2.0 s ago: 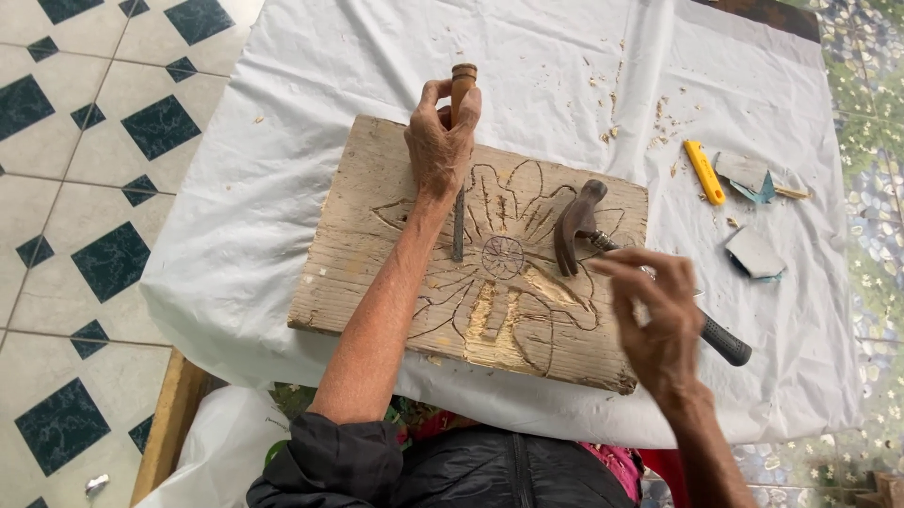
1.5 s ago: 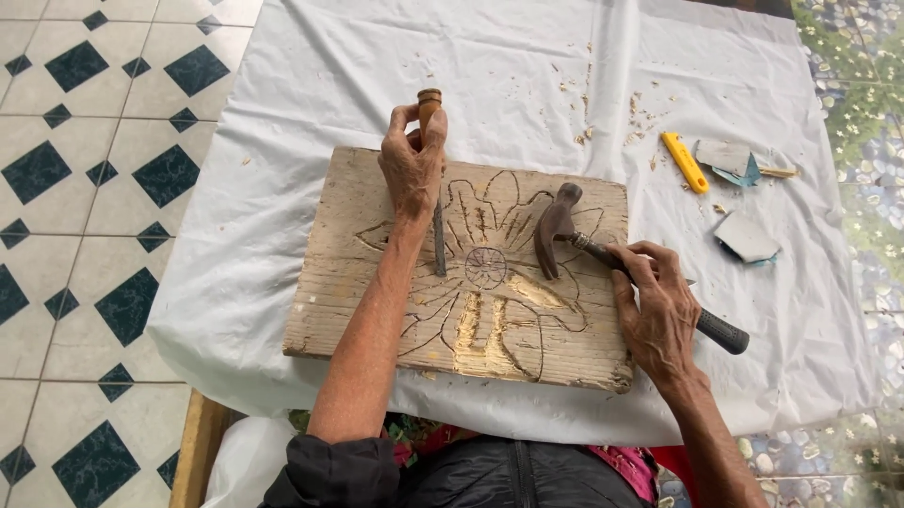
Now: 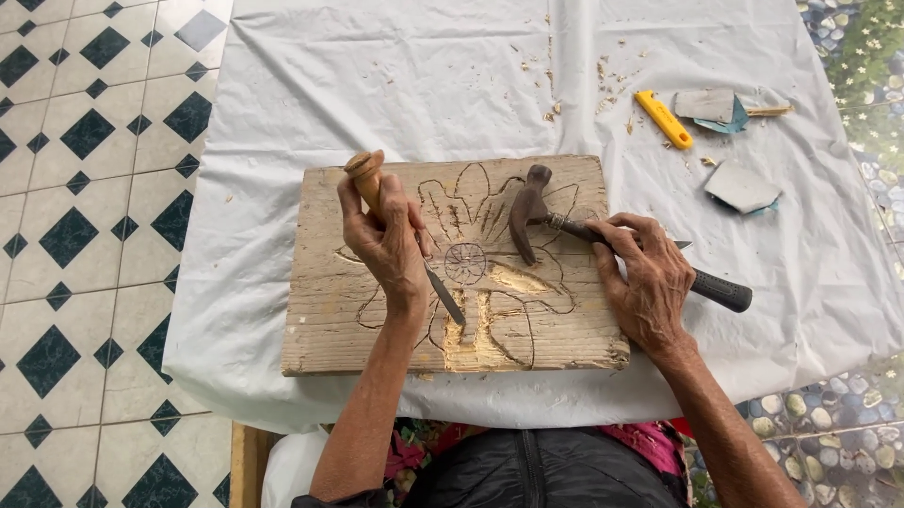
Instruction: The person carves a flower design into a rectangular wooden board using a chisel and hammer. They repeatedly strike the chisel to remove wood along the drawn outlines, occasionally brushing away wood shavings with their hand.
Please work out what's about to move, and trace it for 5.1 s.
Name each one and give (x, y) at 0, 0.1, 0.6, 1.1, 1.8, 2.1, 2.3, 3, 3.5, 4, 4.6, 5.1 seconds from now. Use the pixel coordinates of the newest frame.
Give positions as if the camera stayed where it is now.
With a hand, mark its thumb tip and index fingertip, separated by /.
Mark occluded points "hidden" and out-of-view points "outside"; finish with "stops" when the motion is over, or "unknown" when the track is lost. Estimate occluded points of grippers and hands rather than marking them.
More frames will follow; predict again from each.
chisel with wooden handle: (405, 240) (402, 238) (393, 239) (409, 235) (424, 244) (424, 244) (425, 246) (446, 239) (460, 252) (473, 258) (473, 301) (385, 274)
claw hammer with black grip: (619, 247) (619, 249) (618, 245) (617, 245) (618, 245) (616, 244) (616, 244) (695, 136) (665, 139) (646, 256) (688, 329) (682, 329)
left hand: (391, 182)/(375, 163) (384, 178)/(364, 160) (347, 202)/(353, 176) (357, 191)/(405, 175) (367, 204)/(435, 200) (369, 205)/(437, 202) (368, 209)/(437, 203) (484, 229)/(475, 235) (497, 238)/(478, 261) (510, 246)/(505, 243) (512, 286)/(511, 305) (404, 243)/(402, 254)
right hand: (599, 242)/(589, 224) (599, 241)/(589, 223) (598, 240)/(590, 221) (597, 240)/(590, 222) (598, 239)/(589, 222) (597, 238)/(589, 222) (598, 239)/(589, 222) (692, 169)/(690, 148) (697, 166)/(666, 118) (631, 269)/(617, 233) (668, 333)/(668, 305) (665, 327)/(660, 305)

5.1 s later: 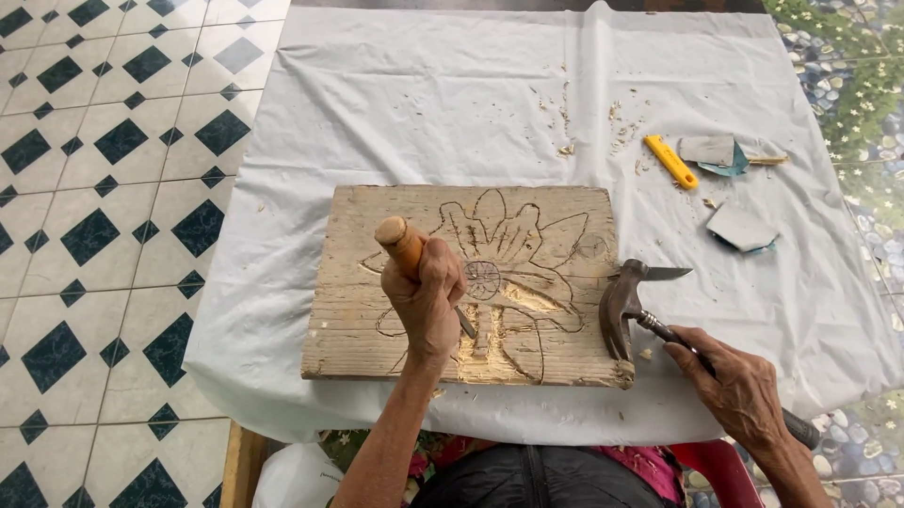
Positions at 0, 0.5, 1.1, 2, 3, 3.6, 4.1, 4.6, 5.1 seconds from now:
chisel with wooden handle: (424, 275) (435, 273) (502, 265) (527, 292) (414, 268) (392, 272) (379, 291) (375, 294) (373, 295)
claw hammer with black grip: (692, 353) (691, 353) (801, 149) (716, 329) (734, 360) (735, 360) (733, 359) (740, 350) (376, 192)
left hand: (444, 248)/(440, 258) (462, 248)/(458, 269) (540, 256)/(528, 256) (566, 282)/(554, 281) (429, 234)/(427, 249) (358, 251)/(386, 249) (333, 252)/(365, 273) (346, 249)/(367, 283) (357, 246)/(359, 272)
right hand: (675, 350)/(670, 330) (675, 349)/(669, 329) (777, 219)/(757, 198) (710, 345)/(703, 317) (707, 352)/(709, 335) (708, 350)/(709, 334) (705, 350)/(709, 334) (711, 350)/(718, 330) (368, 216)/(368, 207)

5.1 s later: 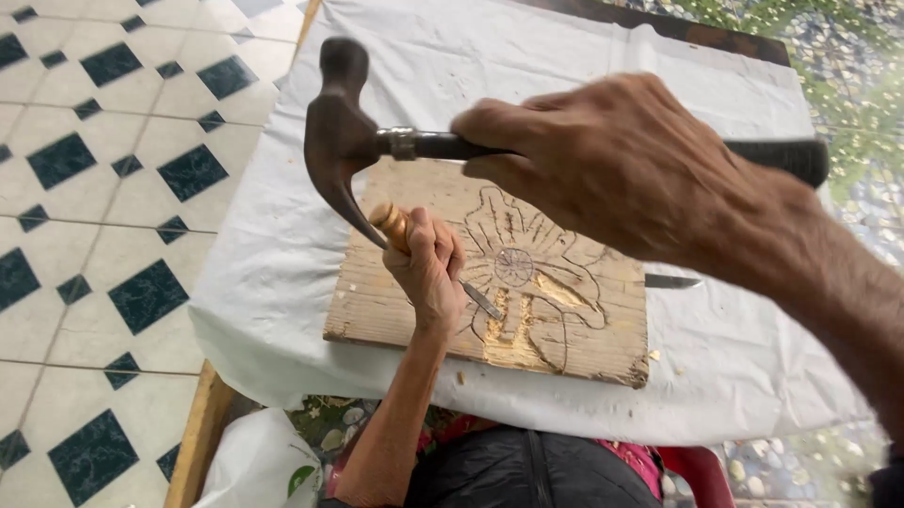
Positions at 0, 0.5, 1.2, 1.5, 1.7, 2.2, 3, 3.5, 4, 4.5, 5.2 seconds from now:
chisel with wooden handle: (434, 261) (432, 271) (427, 268) (432, 269) (432, 266) (470, 281) (426, 266) (427, 265) (435, 262) (441, 255) (442, 255)
claw hammer with black grip: (523, 147) (523, 132) (479, 132) (485, 142) (540, 150) (675, 286) (654, 295) stops
left hand: (426, 209)/(424, 236) (424, 218)/(425, 259) (418, 221)/(414, 253) (418, 216)/(418, 259) (430, 222)/(437, 259) (524, 259)/(513, 250) (468, 242)/(458, 232) (469, 243)/(459, 232) (487, 238)/(473, 235) (421, 212)/(443, 239) (407, 210)/(437, 238)
right hand: (495, 172)/(488, 164) (445, 173)/(492, 185) (405, 173)/(454, 183) (422, 184)/(473, 189) (492, 169)/(512, 181) (643, 280)/(643, 262) (526, 311)/(522, 309) (536, 324)/(518, 318) (545, 296)/(536, 292) (551, 298)/(539, 292) (625, 285)/(623, 275)

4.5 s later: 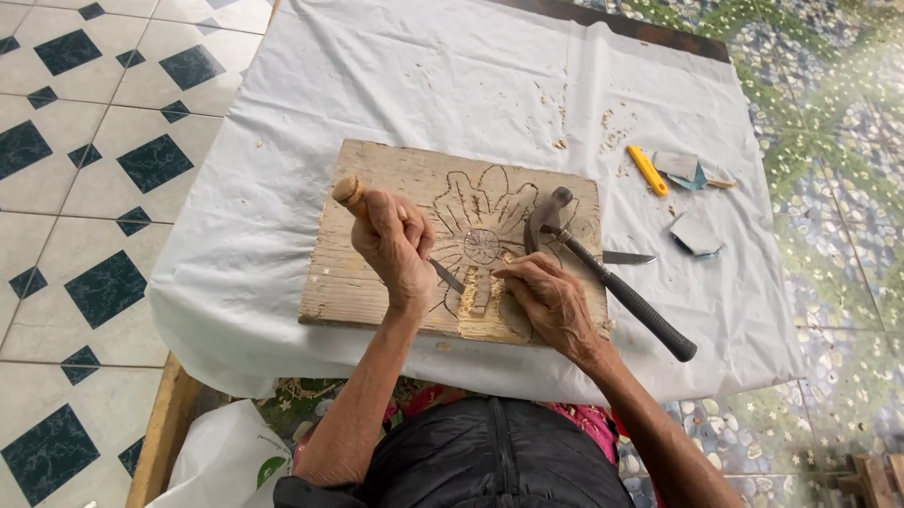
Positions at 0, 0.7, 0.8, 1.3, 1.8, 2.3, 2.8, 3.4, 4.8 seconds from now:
chisel with wooden handle: (398, 236) (401, 237) (399, 238) (402, 236) (411, 227) (416, 225) (481, 230) (447, 213) (483, 214)
claw hammer with black grip: (605, 274) (605, 274) (599, 271) (602, 273) (601, 274) (604, 272) (603, 274) (605, 272) (645, 259)
left hand: (378, 194)/(400, 221) (365, 193)/(395, 221) (359, 193)/(391, 219) (367, 190)/(400, 216) (379, 178)/(411, 200) (383, 179)/(409, 187) (488, 212)/(503, 207) (447, 179)/(459, 182) (519, 210)/(507, 220)
right hand: (506, 278)/(494, 273) (574, 265)/(573, 256) (577, 274)/(587, 259) (585, 272)/(593, 263) (584, 269)/(593, 263) (587, 267)/(597, 263) (587, 269)/(596, 264) (588, 270)/(597, 263) (636, 269)/(627, 244)

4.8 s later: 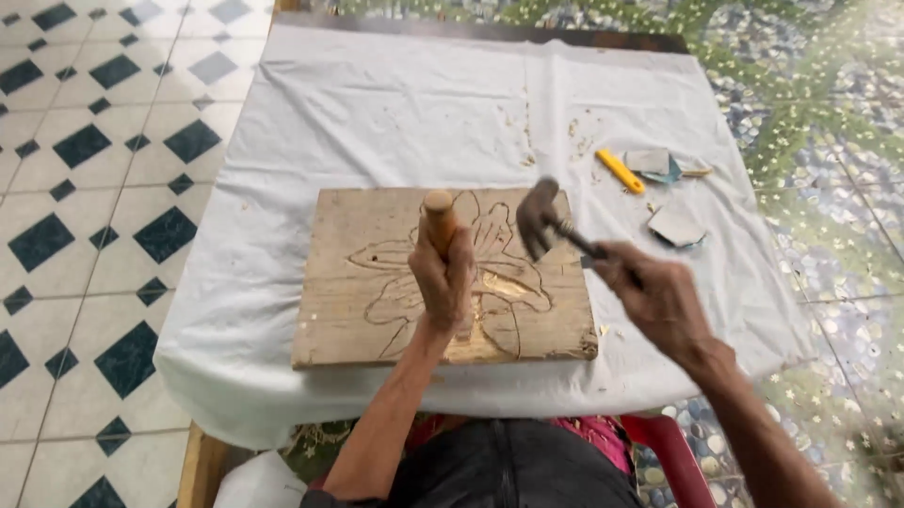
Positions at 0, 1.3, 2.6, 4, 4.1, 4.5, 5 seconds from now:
chisel with wooden handle: (445, 243) (411, 224) (411, 223) (415, 248) (420, 251) (427, 251) (429, 247)
claw hammer with black grip: (610, 262) (579, 276) stops
left hand: (477, 235)/(469, 246) (446, 215)/(425, 212) (445, 212)/(426, 210) (408, 224)/(432, 215) (405, 227)/(434, 213) (403, 224)/(431, 202) (395, 218)/(450, 214)
right hand: (603, 274)/(590, 250) (455, 319)/(461, 319) (454, 327)/(457, 326) (476, 295)/(473, 296) stops

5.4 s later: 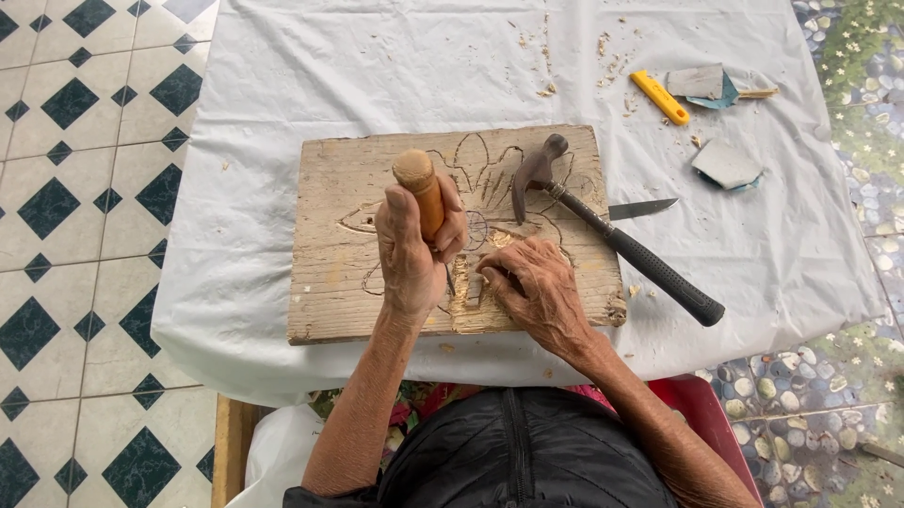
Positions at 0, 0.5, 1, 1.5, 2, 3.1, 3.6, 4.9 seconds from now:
chisel with wooden handle: (429, 219) (425, 221) (432, 225) (470, 221) (477, 223) (476, 228) (364, 238) (487, 225)
claw hammer with black grip: (609, 231) (609, 231) (609, 231) (611, 234) outside (632, 235) (612, 250) (661, 236)
left hand: (388, 190)/(461, 205) (381, 192)/(452, 211) (396, 200)/(460, 219) (516, 210)/(496, 216) (516, 217)/(497, 231) (518, 228)/(507, 225) (347, 197)/(349, 222) (529, 231)/(514, 222)
right hand: (483, 266)/(483, 265) (483, 266)/(483, 265) (485, 267)/(483, 267) (588, 235)/(607, 214) (872, 149)/(837, 185) (628, 255)/(603, 199) (592, 251)/(581, 222) (652, 261)/(636, 205)

